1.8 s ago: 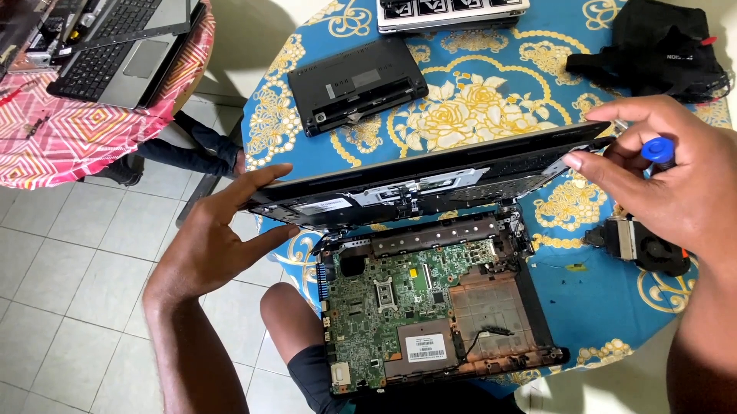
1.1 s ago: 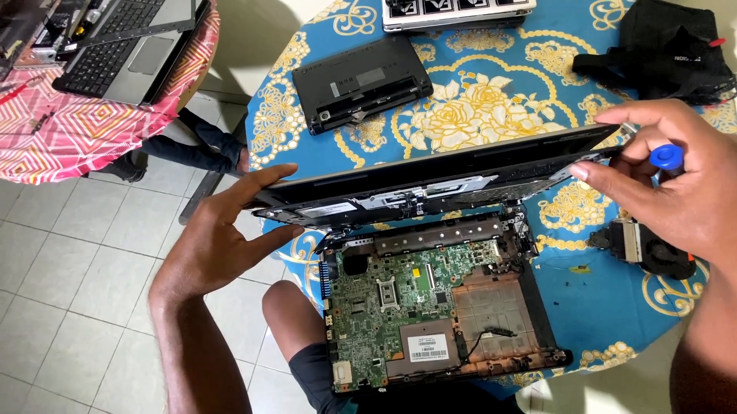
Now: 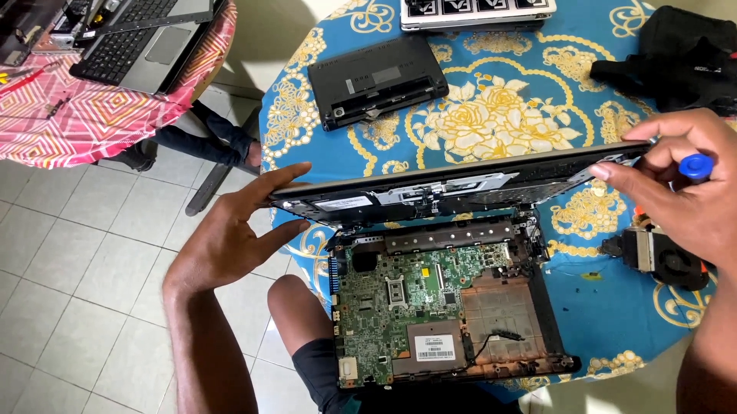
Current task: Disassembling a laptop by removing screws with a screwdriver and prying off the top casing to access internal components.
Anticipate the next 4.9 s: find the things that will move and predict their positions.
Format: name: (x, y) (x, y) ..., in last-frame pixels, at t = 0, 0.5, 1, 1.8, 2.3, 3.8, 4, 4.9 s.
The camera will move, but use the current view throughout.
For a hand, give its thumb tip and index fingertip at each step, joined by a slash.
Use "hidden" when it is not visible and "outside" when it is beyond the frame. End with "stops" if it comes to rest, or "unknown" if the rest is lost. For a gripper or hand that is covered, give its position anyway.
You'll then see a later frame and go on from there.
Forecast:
silver laptop with emblem sticker: (440, 274) (448, 275) (448, 296) (440, 304) (443, 302) (441, 307) (447, 303) (438, 298)
blue-capped screwdriver: (693, 169) (714, 246) (673, 383) (598, 402) (601, 392) (587, 367) (580, 355) (572, 347)
left hand: (304, 231)/(306, 166) (297, 276)/(310, 234) (310, 346)/(326, 318) (318, 369)/(321, 326) (323, 380)/(313, 330) (339, 362)/(308, 334) (336, 344)/(338, 346) unknown
right hand: (600, 173)/(629, 133) (625, 250)/(625, 196) (608, 376)/(606, 322) (556, 387)/(573, 336) (553, 367)/(574, 336) (545, 343)/(574, 337) (535, 332)/(559, 336) (533, 325)/(546, 339)

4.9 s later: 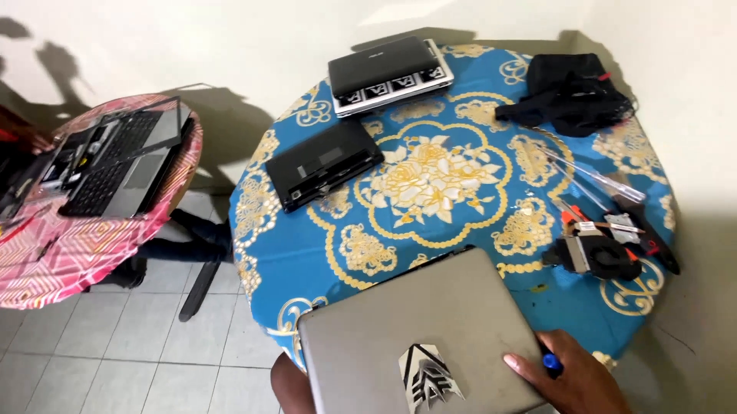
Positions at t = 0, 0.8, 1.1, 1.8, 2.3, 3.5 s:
silver laptop with emblem sticker: (420, 345) (384, 309) (412, 232) (458, 144) (454, 138) (462, 158)
blue-capped screwdriver: (552, 363) (524, 304) (553, 212) (549, 137) (538, 132) (555, 149)
right hand: (509, 350)/(529, 361) (486, 304)/(472, 279) (521, 221)/(531, 217) (520, 135)/(552, 153) (515, 128)/(541, 132) (523, 148)/(555, 167)

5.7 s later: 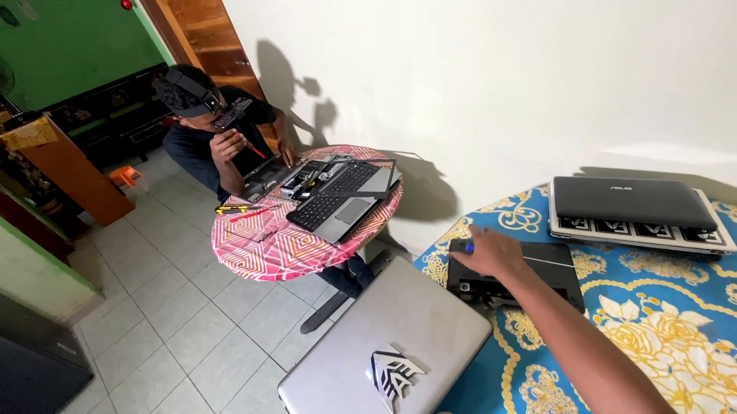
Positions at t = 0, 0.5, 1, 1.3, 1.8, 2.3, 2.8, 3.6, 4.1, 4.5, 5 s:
silver laptop with emblem sticker: hidden hidden (407, 307) (456, 281) (476, 273) (484, 276) (493, 279) stops
blue-capped screwdriver: (489, 251) (544, 276) (607, 305) (670, 312) (701, 317) outside outside outside outside outside outside
black upside-down netbook: (516, 274) (522, 274) (620, 299) (683, 309) (708, 310) stops
right hand: (454, 256)/(469, 233) (452, 279)/(478, 251) (541, 298)/(567, 265) (594, 305)/(621, 269) (617, 308)/(645, 271) (729, 300)/outside outside outside outside outside outside

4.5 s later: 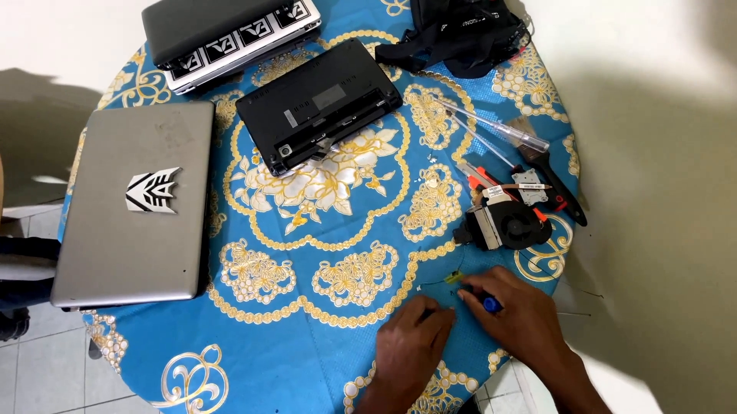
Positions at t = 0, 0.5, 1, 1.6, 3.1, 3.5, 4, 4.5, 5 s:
blue-capped screwdriver: (492, 305) (489, 297) (485, 300) (481, 300) (485, 295) (485, 299) (479, 298) (469, 280) (446, 266)
left hand: (452, 315)/(450, 317) (446, 313)/(444, 316) (435, 323)/(437, 323) (425, 339)/(432, 325) (447, 324)/(449, 318) (453, 299)/(450, 301) (451, 292)/(452, 292) (401, 270)/(405, 269) (406, 266)/(415, 257)
right hand: (464, 297)/(464, 281) (469, 296)/(468, 283) (462, 300)/(462, 294) (457, 297)/(460, 291) (467, 294)/(466, 287) (471, 298)/(461, 284) (461, 300)/(459, 288) (450, 276)/(451, 271) (441, 266)/(435, 260)

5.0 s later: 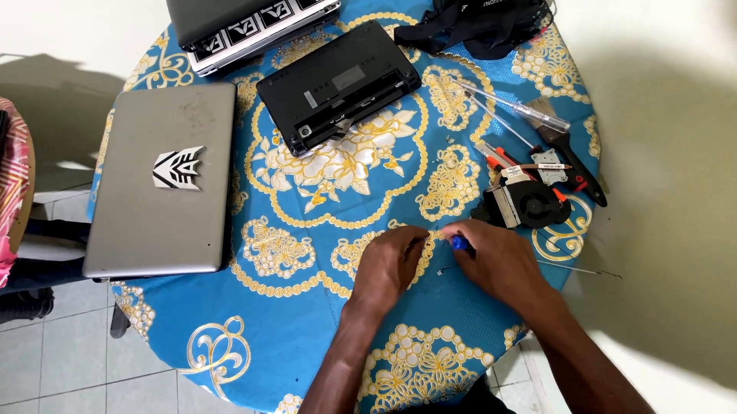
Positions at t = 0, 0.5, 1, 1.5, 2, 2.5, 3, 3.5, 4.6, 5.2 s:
silver laptop with emblem sticker: (164, 178) (164, 178) (164, 178) (164, 178) (164, 178) (164, 178) (164, 178) (164, 178) (153, 181) (145, 177)
blue-capped screwdriver: (461, 244) (490, 244) (555, 323) (414, 313) (410, 311) (409, 318) stops
cooling fan with heatsink: (531, 200) (531, 200) (531, 200) (531, 200) (531, 200) (531, 200) (531, 200) (521, 198) (605, 155) (260, 192)
left hand: (421, 242)/(430, 234) (370, 278)/(373, 262) (205, 403)/(219, 400) (293, 391)/(287, 375) (235, 334)/(224, 319) (226, 276)/(189, 234) (224, 275)/(195, 235) (222, 276)/(196, 240) (203, 270)/(195, 238) (162, 270)/(160, 244)
right hand: (456, 243)/(450, 237) (472, 242)/(463, 229) (592, 285)/(570, 269) (442, 335)/(432, 319) (431, 333)/(426, 304) (444, 333)/(436, 312) (491, 245)/(522, 177) (522, 225)/(522, 188) (608, 180)/(619, 151) (268, 197)/(266, 188)

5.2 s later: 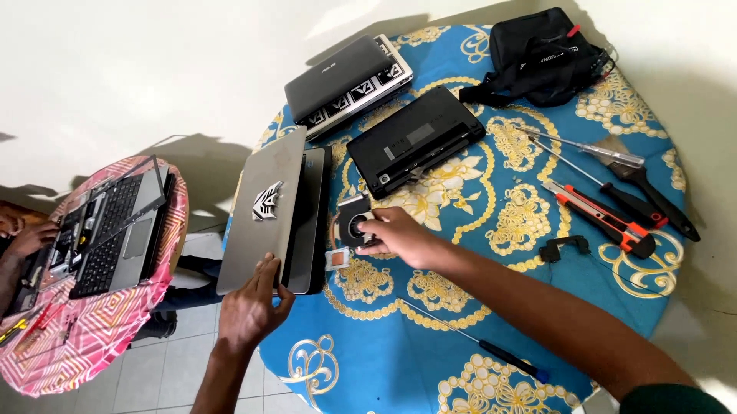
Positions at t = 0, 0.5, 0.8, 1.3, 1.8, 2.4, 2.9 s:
silver laptop with emblem sticker: (271, 213) (270, 216) (271, 215) (273, 212) (266, 216) (258, 218) (258, 224)
cooling fan with heatsink: (350, 224) (295, 256) (302, 251) stops
small black speaker with wire: (563, 245) (563, 245) (563, 245) (550, 242) (523, 172) (302, 196) hidden
right hand: (357, 227)/(354, 221) (296, 233)/(299, 227) (316, 225)/(312, 204) (567, 249)/(555, 231) (524, 184)/(521, 185) (295, 197)/(305, 194) (315, 195)/(314, 188)

